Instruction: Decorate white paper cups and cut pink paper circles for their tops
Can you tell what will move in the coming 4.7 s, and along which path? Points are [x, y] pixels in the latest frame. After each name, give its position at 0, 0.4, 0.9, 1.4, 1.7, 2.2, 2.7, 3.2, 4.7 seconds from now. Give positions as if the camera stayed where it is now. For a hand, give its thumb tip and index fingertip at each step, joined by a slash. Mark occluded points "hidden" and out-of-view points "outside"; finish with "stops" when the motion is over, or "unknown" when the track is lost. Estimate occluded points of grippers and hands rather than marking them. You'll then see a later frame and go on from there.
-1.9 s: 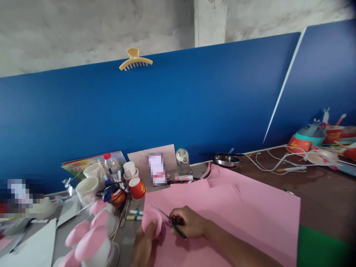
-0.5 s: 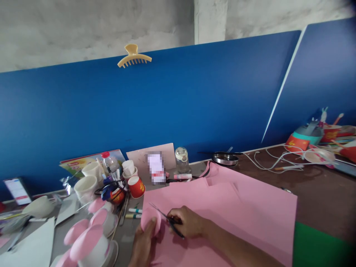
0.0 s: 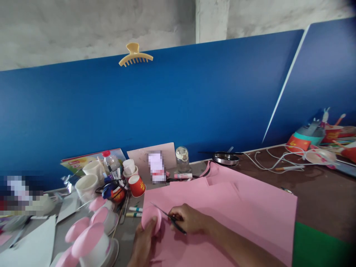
black-handled scissors: [171, 218] [172, 217] [171, 215] [166, 223] [166, 223] [166, 222] [166, 222] [167, 217] [172, 207]
pink paper circle: [151, 219] [152, 218] [149, 218] [148, 217] [148, 217] [149, 217] [148, 217] [147, 217] [164, 218]
left hand: [157, 218]/[155, 226] [157, 219]/[156, 224] [154, 215]/[155, 222] [154, 215]/[155, 222] [155, 215]/[155, 221] [156, 216]/[157, 219] [155, 215]/[155, 221] [152, 213]/[154, 216] [164, 220]/[165, 214]
right hand: [173, 228]/[171, 226] [177, 225]/[172, 227] [171, 224]/[168, 219] [169, 233]/[168, 230] [170, 233]/[168, 231] [168, 232]/[167, 231] [169, 231]/[166, 229] [170, 225]/[169, 223] [170, 216]/[167, 203]

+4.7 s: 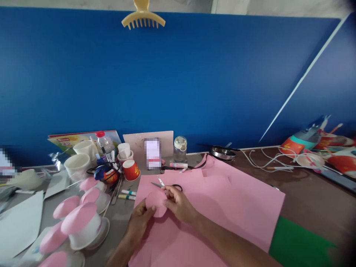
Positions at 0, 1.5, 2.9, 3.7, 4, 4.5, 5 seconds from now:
pink paper circle: [157, 203] [166, 195] [171, 185] stops
white paper cup: [78, 167] [78, 167] [78, 167] [77, 166] [77, 166] [77, 166] [67, 160]
left hand: [157, 205]/[158, 200] [137, 199]/[135, 195] outside/[146, 262] [90, 153]/[93, 153] [69, 174]/[77, 175] [67, 170]/[76, 172] [72, 160]/[67, 166]
right hand: [163, 202]/[161, 190] [174, 187]/[169, 181] [180, 179]/[176, 174] [180, 181]/[176, 176] stops

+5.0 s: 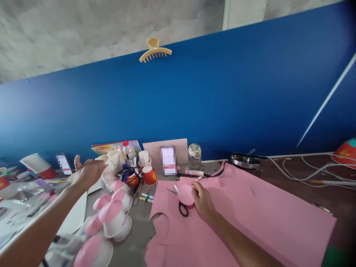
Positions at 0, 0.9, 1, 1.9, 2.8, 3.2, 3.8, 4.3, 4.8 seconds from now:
pink paper circle: [186, 194] [185, 191] [185, 194] hidden hidden hidden hidden [178, 192] [178, 192]
white paper cup: [103, 164] [166, 194] [167, 196] [184, 196] [184, 197] [184, 196] [180, 205] [174, 213] [183, 240]
white marker with teal band: [147, 196] [147, 196] [147, 196] hidden hidden [151, 194] [163, 192] [164, 194] [183, 205]
cream marker with green band: [146, 200] [146, 200] [146, 200] hidden [153, 191] [152, 194] [151, 200] stops
left hand: [106, 164]/[103, 168] [160, 193]/[159, 191] [161, 195]/[160, 191] [148, 202]/[153, 192] [149, 198]/[148, 194] [149, 199]/[150, 197] [170, 201]/[170, 200] [169, 200]/[174, 200] [183, 219]/[195, 231]
right hand: [194, 189]/[190, 185] [194, 187]/[190, 183] [194, 188]/[189, 185] [184, 202]/[190, 182] [183, 202]/[188, 183] [183, 201]/[188, 182] [179, 212]/[183, 189] [177, 229]/[175, 198] [182, 194]/[175, 207]

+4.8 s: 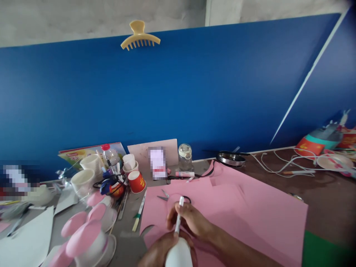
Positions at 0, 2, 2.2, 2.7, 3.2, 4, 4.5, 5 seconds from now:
white paper cup: [179, 255] [173, 244] [175, 250] stops
white marker with teal band: [179, 217] [179, 228] [191, 211] [182, 208] [178, 204] [179, 204] [178, 205] [189, 184]
white marker cap: hidden [144, 198] hidden hidden hidden hidden hidden [157, 207]
left hand: [178, 231]/[191, 242] [152, 208]/[153, 205] [152, 211]/[152, 200] [163, 218]/[169, 211] [165, 219]/[168, 217] [165, 218]/[169, 213] [165, 217]/[169, 222] [159, 207]/[162, 203]
right hand: [177, 203]/[169, 219] [167, 256]/[163, 217] [183, 214]/[171, 203] [173, 206]/[174, 210] [175, 199]/[178, 206] [175, 200]/[177, 207] [174, 199]/[177, 207] [189, 184]/[181, 182]

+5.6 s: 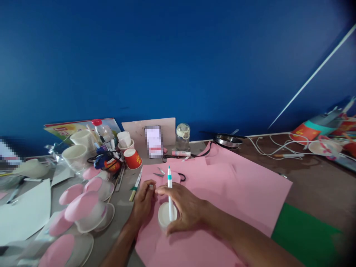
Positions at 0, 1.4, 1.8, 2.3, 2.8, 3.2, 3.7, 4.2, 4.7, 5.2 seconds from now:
white paper cup: [167, 217] [163, 188] [162, 186] stops
white marker with teal band: [170, 193] [189, 177] [182, 195] [177, 197] [188, 170] [179, 178] [176, 186] stops
left hand: [153, 186]/[156, 185] [161, 196]/[164, 180] [155, 189]/[166, 180] [157, 190]/[168, 181] [157, 189]/[165, 178] [157, 187]/[164, 178] [155, 183]/[163, 175] [156, 184]/[162, 173] stops
right hand: [163, 242]/[156, 191] [176, 188]/[179, 174] [177, 205]/[171, 184] [170, 200]/[165, 190] [183, 168]/[177, 161] [174, 176]/[167, 174] [169, 183]/[164, 179] stops

